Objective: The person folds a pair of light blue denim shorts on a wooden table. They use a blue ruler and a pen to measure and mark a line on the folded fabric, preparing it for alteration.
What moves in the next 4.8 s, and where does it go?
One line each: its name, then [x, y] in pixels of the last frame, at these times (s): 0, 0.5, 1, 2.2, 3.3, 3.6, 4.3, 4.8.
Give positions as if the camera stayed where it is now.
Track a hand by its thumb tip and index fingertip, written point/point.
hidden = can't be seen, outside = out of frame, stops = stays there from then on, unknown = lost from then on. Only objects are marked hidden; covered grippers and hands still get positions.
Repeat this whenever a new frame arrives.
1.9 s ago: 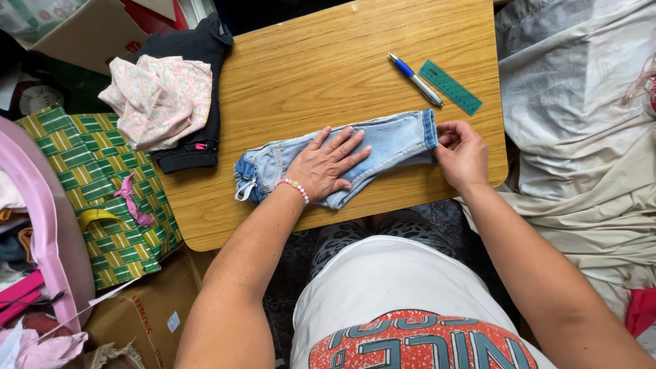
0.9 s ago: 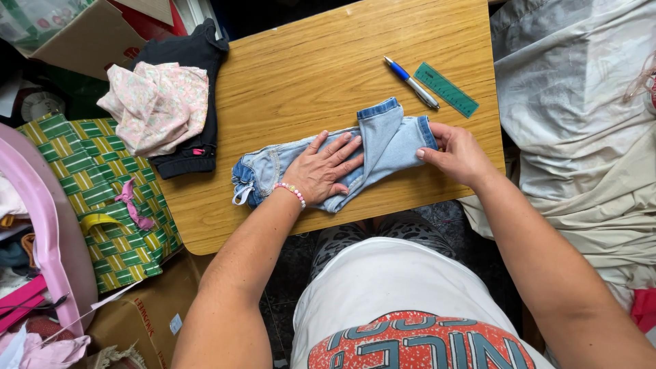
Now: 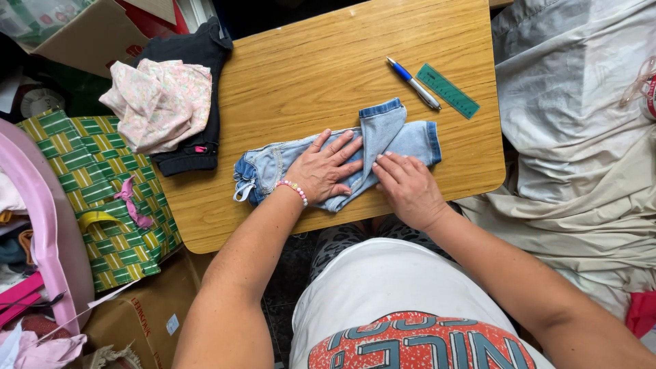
left hand: [354, 198]/[370, 161] [354, 198]/[370, 163] [354, 200]/[373, 161] [355, 203]/[376, 165] [242, 168]/[216, 137] [251, 184]/[243, 171] [264, 197]/[252, 200] [271, 193]/[249, 190]
right hand: [375, 183]/[374, 167] [392, 124]/[395, 102] [425, 163]/[428, 153] [396, 151]/[386, 140] [346, 174]/[352, 120] [306, 186]/[284, 160] [295, 195]/[277, 156] [292, 196]/[274, 157]

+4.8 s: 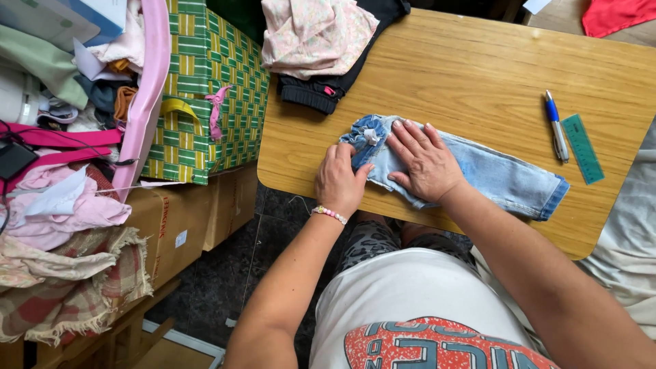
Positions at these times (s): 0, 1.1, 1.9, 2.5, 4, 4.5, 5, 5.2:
blue and silver pen: [557, 127] [557, 127] [557, 127] [547, 119] [613, 157] [509, 205] [473, 192] [474, 196]
translucent blue-green ruler: [582, 149] [582, 149] [582, 149] hidden [602, 118] [475, 182] [449, 176] [449, 176]
left hand: [372, 166]/[353, 154] [434, 191]/[449, 150] [438, 194]/[453, 155] [446, 197]/[478, 179] [493, 184]/[526, 178] [421, 166]/[426, 159] [446, 189]/[461, 154] [443, 192]/[459, 156]
right hand: [386, 179]/[387, 135] [443, 194]/[471, 149] [466, 188]/[483, 149] [539, 136]/[557, 129] [589, 153]/[589, 148] [484, 206]/[484, 205] [451, 196]/[455, 200] [458, 198]/[468, 199]

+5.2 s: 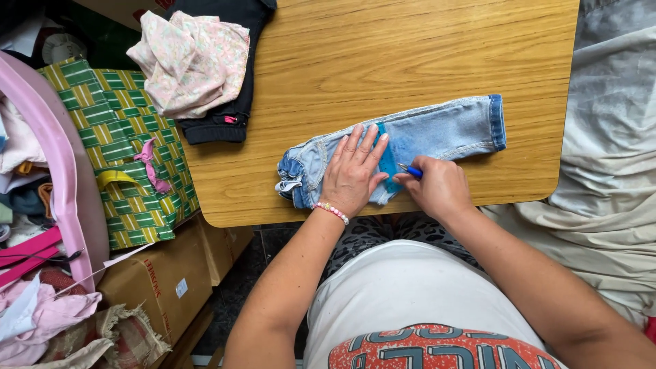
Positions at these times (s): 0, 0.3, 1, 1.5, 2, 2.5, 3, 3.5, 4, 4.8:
blue and silver pen: [414, 172] [423, 185] [424, 187] [423, 185] [423, 186] [424, 186] [423, 186] [424, 185] [425, 185] [446, 168]
translucent blue-green ruler: [386, 158] [389, 160] [386, 160] [386, 160] [384, 161] [384, 161] [385, 161] [384, 161] [384, 160] [386, 172]
left hand: [387, 176]/[386, 136] [389, 181]/[383, 136] [387, 187]/[382, 136] [392, 190]/[380, 135] [392, 193]/[377, 132] [392, 193]/[377, 133] [392, 194]/[378, 133] [391, 196]/[377, 133] [392, 195]/[378, 134] [382, 197]/[397, 182]
right hand: [401, 178]/[413, 175] [415, 183]/[411, 163] [414, 182]/[409, 163] [413, 182]/[408, 163] [413, 181]/[408, 162] [412, 181]/[409, 163] [411, 181]/[407, 162] [412, 180]/[408, 163] [411, 181]/[407, 163] [421, 156]/[415, 140]

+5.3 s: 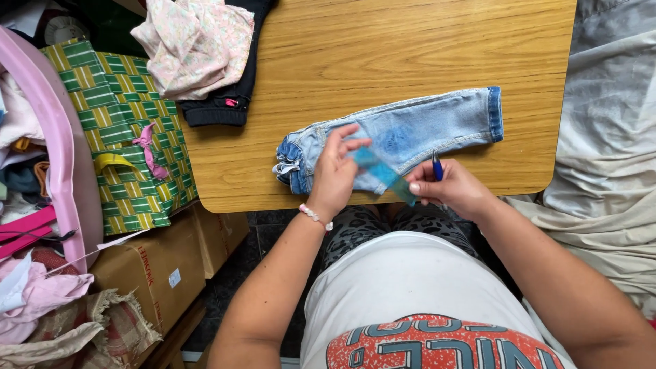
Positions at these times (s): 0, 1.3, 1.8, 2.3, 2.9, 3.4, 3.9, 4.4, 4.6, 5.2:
blue and silver pen: [438, 169] [426, 163] [426, 163] [426, 163] [426, 163] [426, 163] [425, 163] [425, 163] [425, 162] [433, 137]
translucent blue-green ruler: [385, 175] [384, 148] stops
left hand: [354, 165]/[359, 127] [387, 181]/[377, 125] stops
right hand: [408, 190]/[410, 186] [408, 166]/[407, 148] [407, 166]/[406, 148] [407, 166]/[407, 149] [408, 166]/[406, 148] [407, 166]/[407, 149] [407, 165]/[407, 148] [407, 166]/[407, 148] [407, 166]/[407, 148] [441, 162]/[434, 120]

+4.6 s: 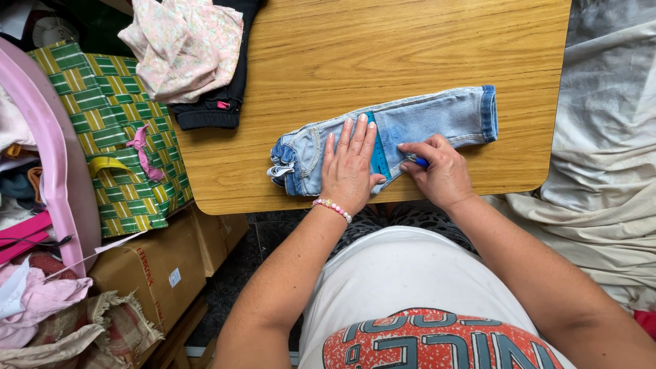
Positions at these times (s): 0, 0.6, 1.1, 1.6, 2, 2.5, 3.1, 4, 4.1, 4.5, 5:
blue and silver pen: [420, 161] [427, 137] [433, 137] [410, 137] [406, 136] [404, 138] [407, 136] [406, 132] [407, 134] [413, 159] [419, 174]
right hand: [403, 165]/[402, 147] [436, 161]/[428, 119] [401, 145]/[414, 125] [391, 125]/[389, 114] [387, 126]/[383, 114] [383, 129]/[379, 116] [386, 129]/[382, 119] [387, 125]/[383, 114] [387, 128]/[383, 116] [394, 154]/[391, 144] [401, 172]/[397, 163]

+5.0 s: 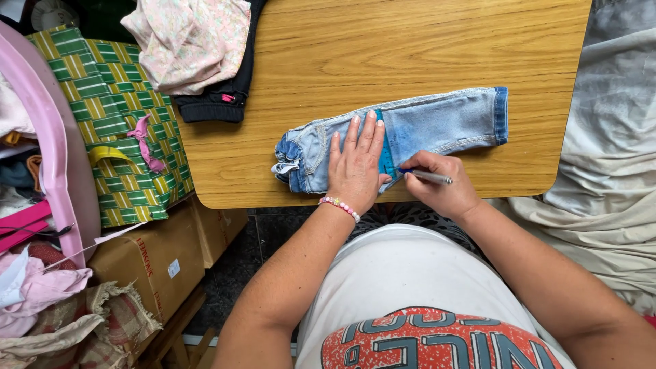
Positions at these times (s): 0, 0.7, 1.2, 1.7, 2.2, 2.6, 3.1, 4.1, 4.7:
blue and silver pen: [425, 175] [414, 129] [414, 136] [417, 149] [421, 167] [423, 178] [429, 175] [412, 100] [424, 89]
right hand: [407, 173]/[403, 164] [394, 125]/[391, 116] [395, 132]/[391, 122] [398, 146]/[395, 137] [400, 161]/[397, 156] [402, 174]/[400, 168] [406, 172]/[406, 166] [394, 118]/[392, 116] [402, 98]/[398, 92]

